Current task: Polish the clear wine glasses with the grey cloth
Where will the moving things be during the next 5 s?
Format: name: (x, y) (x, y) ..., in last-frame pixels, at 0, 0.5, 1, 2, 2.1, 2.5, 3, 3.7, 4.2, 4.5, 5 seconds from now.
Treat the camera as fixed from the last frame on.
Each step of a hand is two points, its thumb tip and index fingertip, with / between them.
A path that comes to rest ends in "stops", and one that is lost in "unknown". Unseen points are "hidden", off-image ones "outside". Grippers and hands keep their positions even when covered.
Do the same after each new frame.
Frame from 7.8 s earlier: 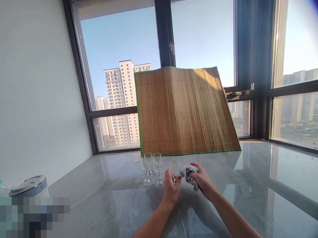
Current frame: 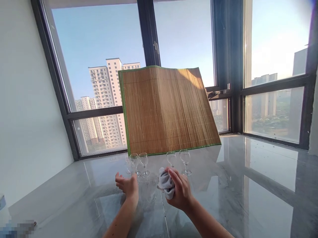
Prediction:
grey cloth: (166, 182) (165, 178) (166, 178) (172, 171) (170, 174) (170, 177) (197, 155) (198, 155) (164, 184) (169, 187) (174, 185)
clear wine glass: (132, 169) (132, 171) (154, 169) (156, 172) (157, 175) (158, 176) (166, 181) (186, 177) (190, 171) stops
left hand: (133, 176)/(118, 174) (134, 174)/(129, 171) (152, 175)/(153, 168) (152, 177)/(156, 169) (153, 179)/(157, 170) (154, 179)/(158, 171) (170, 184)/(169, 178) (180, 203)/(185, 189) (142, 172)/(147, 173) (142, 173)/(144, 172) (152, 179)/(151, 173)
right hand: (167, 186)/(169, 171) (168, 180)/(168, 160) (166, 179)/(169, 156) (170, 171)/(172, 157) (168, 175)/(168, 160) (168, 178)/(166, 162) (194, 152)/(204, 147) (195, 153)/(207, 149) (166, 185)/(158, 171) (171, 186)/(162, 174) (174, 182)/(169, 171)

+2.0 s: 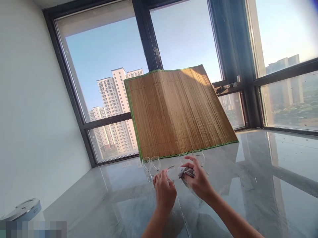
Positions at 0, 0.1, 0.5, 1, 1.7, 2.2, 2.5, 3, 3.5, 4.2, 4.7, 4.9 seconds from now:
grey cloth: (187, 173) (185, 177) (186, 180) (213, 155) (214, 155) (180, 187) (186, 190) (191, 188) (193, 187) (183, 180) (187, 175) (188, 179)
clear wine glass: (170, 174) (172, 177) (173, 179) (183, 184) (203, 179) (207, 172) stops
clear wine glass: (156, 166) (156, 166) (156, 166) (156, 166) (156, 166) (156, 166) (156, 166) (156, 166) (161, 170) (172, 176) (174, 174) (176, 178)
left hand: (167, 180)/(170, 171) (168, 181)/(171, 173) (169, 182)/(173, 173) (187, 187)/(185, 181) (200, 207)/(204, 192) (157, 175)/(161, 176) (157, 176)/(158, 175) (167, 181)/(166, 176) (163, 177)/(162, 174) (166, 179)/(170, 178) (166, 176)/(170, 172) (168, 179)/(173, 175)
right hand: (185, 173)/(185, 159) (183, 177)/(182, 161) (184, 180)/(180, 164) (209, 152)/(220, 146) (211, 153)/(224, 147) (182, 188)/(173, 173) (187, 189)/(177, 177) (191, 185)/(183, 174) (193, 184)/(185, 175) (184, 182)/(178, 173) (188, 176)/(184, 164) (185, 181)/(181, 168)

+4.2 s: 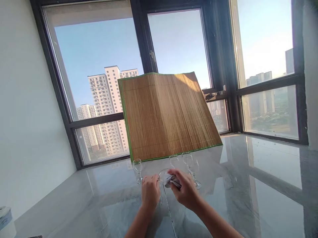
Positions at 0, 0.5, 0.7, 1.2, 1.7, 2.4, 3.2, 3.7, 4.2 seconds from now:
grey cloth: (172, 181) (176, 176) (176, 180) (183, 169) (182, 173) (167, 194) (178, 197) (167, 187) (174, 176)
clear wine glass: (162, 177) (164, 175) (166, 180) (170, 184) (176, 184) (181, 175) stops
clear wine glass: (138, 171) (138, 171) (138, 171) (138, 171) (138, 171) (138, 171) (140, 173) (157, 179) (162, 181)
left hand: (156, 181)/(160, 180) (156, 178)/(160, 174) (158, 180)/(163, 177) (175, 184)/(176, 185) (178, 190)/(177, 193) unknown
right hand: (173, 183)/(167, 174) (177, 177)/(173, 166) (174, 182)/(171, 169) (182, 170)/(186, 161) (182, 173)/(185, 164) (169, 197)/(160, 186) (175, 193)/(167, 185) (169, 190)/(161, 179) (174, 178)/(170, 170)

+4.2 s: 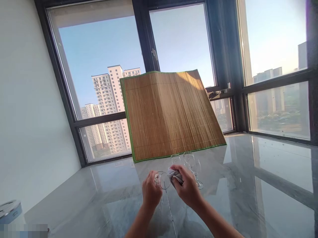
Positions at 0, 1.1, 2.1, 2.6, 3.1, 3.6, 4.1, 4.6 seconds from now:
grey cloth: (175, 176) (222, 164) (215, 176) (216, 177) stops
clear wine glass: (162, 180) (177, 194) (183, 190) (179, 191) (149, 173) (147, 172) stops
left hand: (157, 176)/(160, 177) (186, 198)/(181, 195) (185, 193)/(185, 188) (185, 193)/(181, 190) (152, 174)/(150, 176) (150, 174)/(148, 172) (152, 177)/(151, 175) (189, 211)/(187, 188)
right hand: (175, 177)/(171, 170) (221, 160)/(224, 154) (215, 166)/(214, 163) stops

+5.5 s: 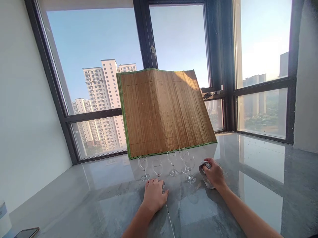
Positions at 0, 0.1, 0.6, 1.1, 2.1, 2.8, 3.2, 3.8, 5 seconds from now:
clear wine glass: (172, 163) (172, 163) (172, 163) (172, 163) (172, 163) (172, 163) (172, 163) (171, 164) (155, 175)
clear wine glass: (190, 169) (190, 169) (190, 169) (190, 169) (184, 167) (153, 167) stops
clear wine glass: (158, 171) (154, 172) (142, 175) stops
left hand: (168, 191)/(165, 184) (165, 190)/(161, 185) (153, 192)/(149, 188) (164, 185)/(162, 193) (190, 210)/(188, 211) (184, 211)/(185, 209) (183, 211)/(183, 212) stops
right hand: (205, 165)/(204, 161) (205, 165)/(203, 161) (206, 168)/(207, 159) (203, 163)/(208, 153) (179, 166)/(189, 153) (151, 166)/(157, 153) (151, 168)/(157, 154) (170, 157)/(172, 146) (156, 168)/(156, 156)

